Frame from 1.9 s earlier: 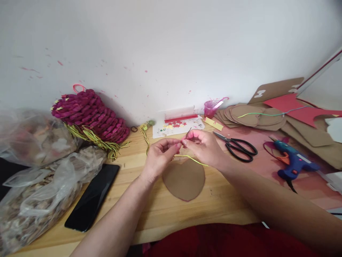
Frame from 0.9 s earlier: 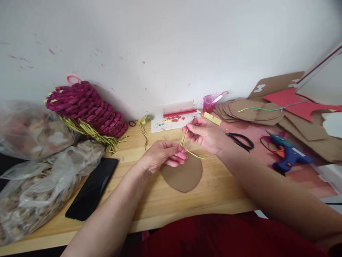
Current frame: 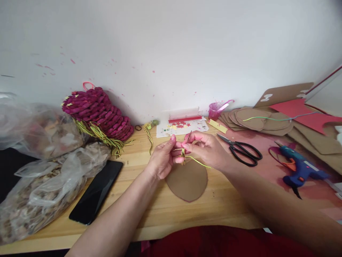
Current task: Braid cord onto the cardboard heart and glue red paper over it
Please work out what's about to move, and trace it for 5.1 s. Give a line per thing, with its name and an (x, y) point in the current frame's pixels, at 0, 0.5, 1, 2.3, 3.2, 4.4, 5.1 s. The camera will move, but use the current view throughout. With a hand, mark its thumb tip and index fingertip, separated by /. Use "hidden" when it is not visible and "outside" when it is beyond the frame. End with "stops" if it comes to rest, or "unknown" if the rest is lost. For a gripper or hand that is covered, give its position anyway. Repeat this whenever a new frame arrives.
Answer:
left hand: (178, 137)/(185, 145) (180, 139)/(180, 137) (179, 137)/(184, 144) (182, 138)/(186, 145) stops

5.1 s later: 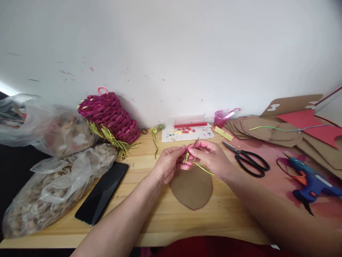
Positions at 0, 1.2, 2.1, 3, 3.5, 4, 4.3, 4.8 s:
left hand: (190, 146)/(193, 153) (195, 153)/(195, 154) (194, 153)/(193, 156) (196, 153)/(193, 156) (196, 151)/(192, 155) (196, 153)/(193, 156) stops

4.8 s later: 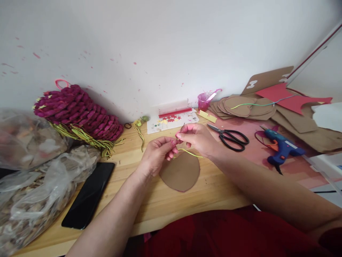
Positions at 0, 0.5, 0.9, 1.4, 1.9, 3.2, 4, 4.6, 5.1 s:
looped yellow-green cord: (177, 144) (170, 143) (169, 142) (172, 144) (167, 138) (165, 138) (164, 139) (168, 140) (173, 144)
left hand: (179, 140)/(179, 143) (171, 134)/(169, 134) (170, 133)/(168, 134) (172, 134)/(171, 135) (162, 131)/(161, 130) (163, 130)/(161, 131) (162, 132)/(162, 133) (170, 135)/(170, 137) (174, 138)/(172, 141)
right hand: (173, 135)/(180, 137) (173, 133)/(171, 136) (169, 143)/(167, 145) (169, 143)/(168, 145) (169, 146)/(173, 148) (175, 137)/(175, 139) (173, 147)/(173, 151) (181, 126)/(186, 127) (190, 115)/(195, 117)

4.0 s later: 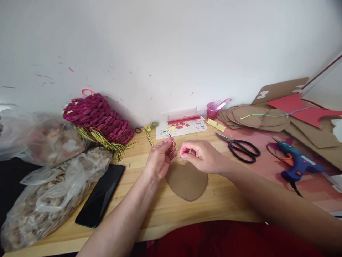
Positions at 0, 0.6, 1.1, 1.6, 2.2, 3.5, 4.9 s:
looped yellow-green cord: (174, 146) (179, 147) (183, 152) (184, 149) stops
left hand: (173, 139)/(172, 140) (180, 143)/(179, 145) (184, 147)/(182, 148) (183, 146)/(182, 148) (191, 154)/(191, 157) (189, 148)/(184, 145) (186, 146)/(185, 146)
right hand: (182, 154)/(183, 158) (193, 136)/(197, 137) (201, 125)/(205, 127) (184, 140)/(185, 148) (186, 136)/(190, 141) (187, 136)/(188, 138) (188, 136)/(190, 138)

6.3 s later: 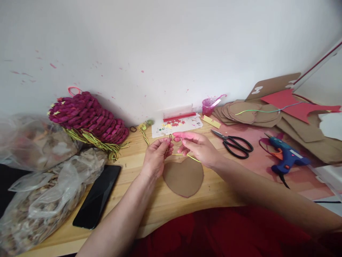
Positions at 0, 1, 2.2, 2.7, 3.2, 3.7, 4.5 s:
looped yellow-green cord: (172, 145) (175, 150) (179, 151) stops
left hand: (172, 139)/(171, 140) (179, 143)/(177, 145) (181, 147)/(180, 147) stops
right hand: (180, 141)/(174, 135) (181, 142)/(179, 145) (180, 141)/(182, 142) (181, 141)/(182, 142) (182, 141)/(182, 143) (179, 147)/(172, 138) (179, 143)/(180, 144)

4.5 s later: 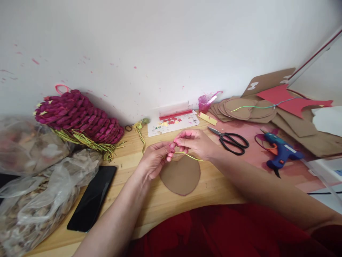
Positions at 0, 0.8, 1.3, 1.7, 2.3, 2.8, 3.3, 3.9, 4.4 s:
looped yellow-green cord: (175, 148) (174, 148) (175, 148) (175, 149) (167, 144) (166, 148) (179, 153) (172, 144) (170, 145)
left hand: (178, 145)/(175, 146) (176, 145)/(174, 145) (178, 145)/(175, 146) (178, 146)/(175, 148) (169, 138)/(167, 141) (170, 140)/(167, 142) (177, 152)/(175, 154) (169, 139)/(167, 140) (168, 140)/(166, 141)
right hand: (174, 141)/(176, 142) (172, 144)/(172, 141) (176, 142)/(174, 143) (174, 142)/(174, 144) (166, 158)/(168, 151) (176, 147)/(176, 149) (176, 141)/(177, 141) (169, 150)/(172, 152) (168, 149)/(171, 151)

